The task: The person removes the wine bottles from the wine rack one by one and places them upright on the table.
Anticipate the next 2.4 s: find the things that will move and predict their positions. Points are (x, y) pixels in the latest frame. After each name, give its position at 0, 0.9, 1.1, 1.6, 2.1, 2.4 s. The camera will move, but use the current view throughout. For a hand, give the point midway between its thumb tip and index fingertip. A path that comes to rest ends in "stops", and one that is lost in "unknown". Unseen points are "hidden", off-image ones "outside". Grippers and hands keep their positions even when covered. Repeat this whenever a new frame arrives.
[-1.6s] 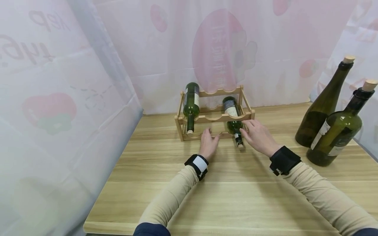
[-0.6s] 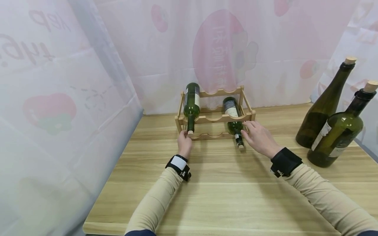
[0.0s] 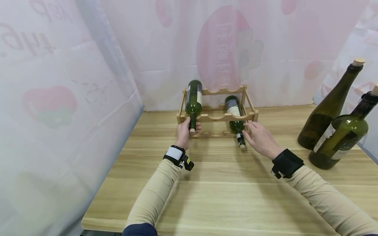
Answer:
left hand: (188, 119) (192, 119) (192, 118) (191, 119) (193, 118) (196, 118)
right hand: (238, 129) (237, 131) (235, 131) (232, 131) (223, 127) (216, 120)

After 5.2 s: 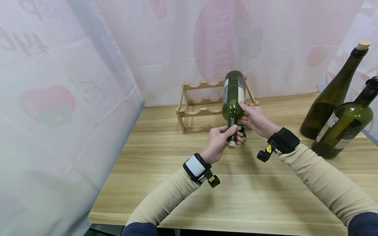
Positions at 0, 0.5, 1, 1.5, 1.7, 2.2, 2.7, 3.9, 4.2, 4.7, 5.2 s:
green wine bottle with cream label: (233, 100) (238, 100) (242, 100) (246, 100) (248, 101) (252, 101) (255, 101) (262, 102) (264, 103) (266, 104) (269, 104)
left hand: (233, 127) (238, 128) (242, 128) (246, 129) (247, 129) (251, 130) (254, 130) (261, 132) (263, 132) (265, 133) (267, 134)
right hand: (231, 105) (236, 104) (240, 105) (244, 106) (245, 107) (250, 106) (253, 107) (261, 107) (263, 108) (265, 108) (267, 109)

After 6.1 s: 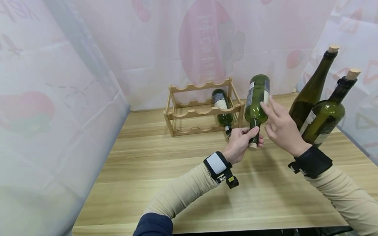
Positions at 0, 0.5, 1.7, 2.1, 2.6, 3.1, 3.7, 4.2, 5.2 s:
green wine bottle with cream label: (258, 104) (257, 104) (261, 109) (257, 112) (260, 113) (257, 115) (253, 118) (251, 119) (260, 116)
left hand: (255, 129) (255, 130) (252, 122) (244, 124) (246, 123) (249, 123) (246, 127) (245, 128) (253, 125)
right hand: (259, 112) (248, 123) (250, 118) (251, 112) (254, 103) (254, 99) (253, 92) (251, 93) (260, 90)

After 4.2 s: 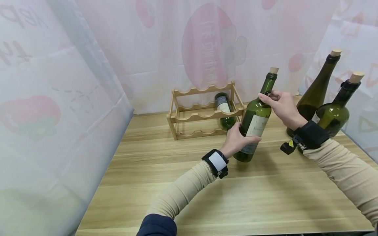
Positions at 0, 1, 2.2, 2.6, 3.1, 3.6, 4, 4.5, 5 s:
green wine bottle with cream label: (255, 122) (264, 119) (273, 115) (276, 114) (280, 113) (283, 112) (284, 110) (286, 109) (289, 108)
left hand: (248, 131) (256, 128) (267, 125) (269, 124) (273, 123) (275, 121) (277, 121) (280, 119) (282, 118)
right hand: (254, 96) (263, 93) (273, 91) (276, 91) (280, 90) (284, 88) (284, 87) (286, 86) (287, 86)

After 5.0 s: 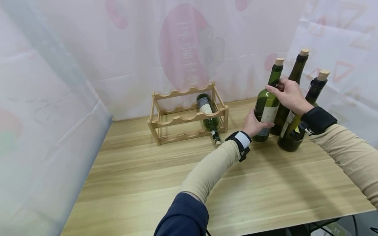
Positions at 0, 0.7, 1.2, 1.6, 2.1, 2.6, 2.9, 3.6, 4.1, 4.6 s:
right hand: (264, 85) (265, 89) (265, 90) (265, 90) (266, 90) (266, 89) (266, 90) (266, 91) (271, 94) (255, 98)

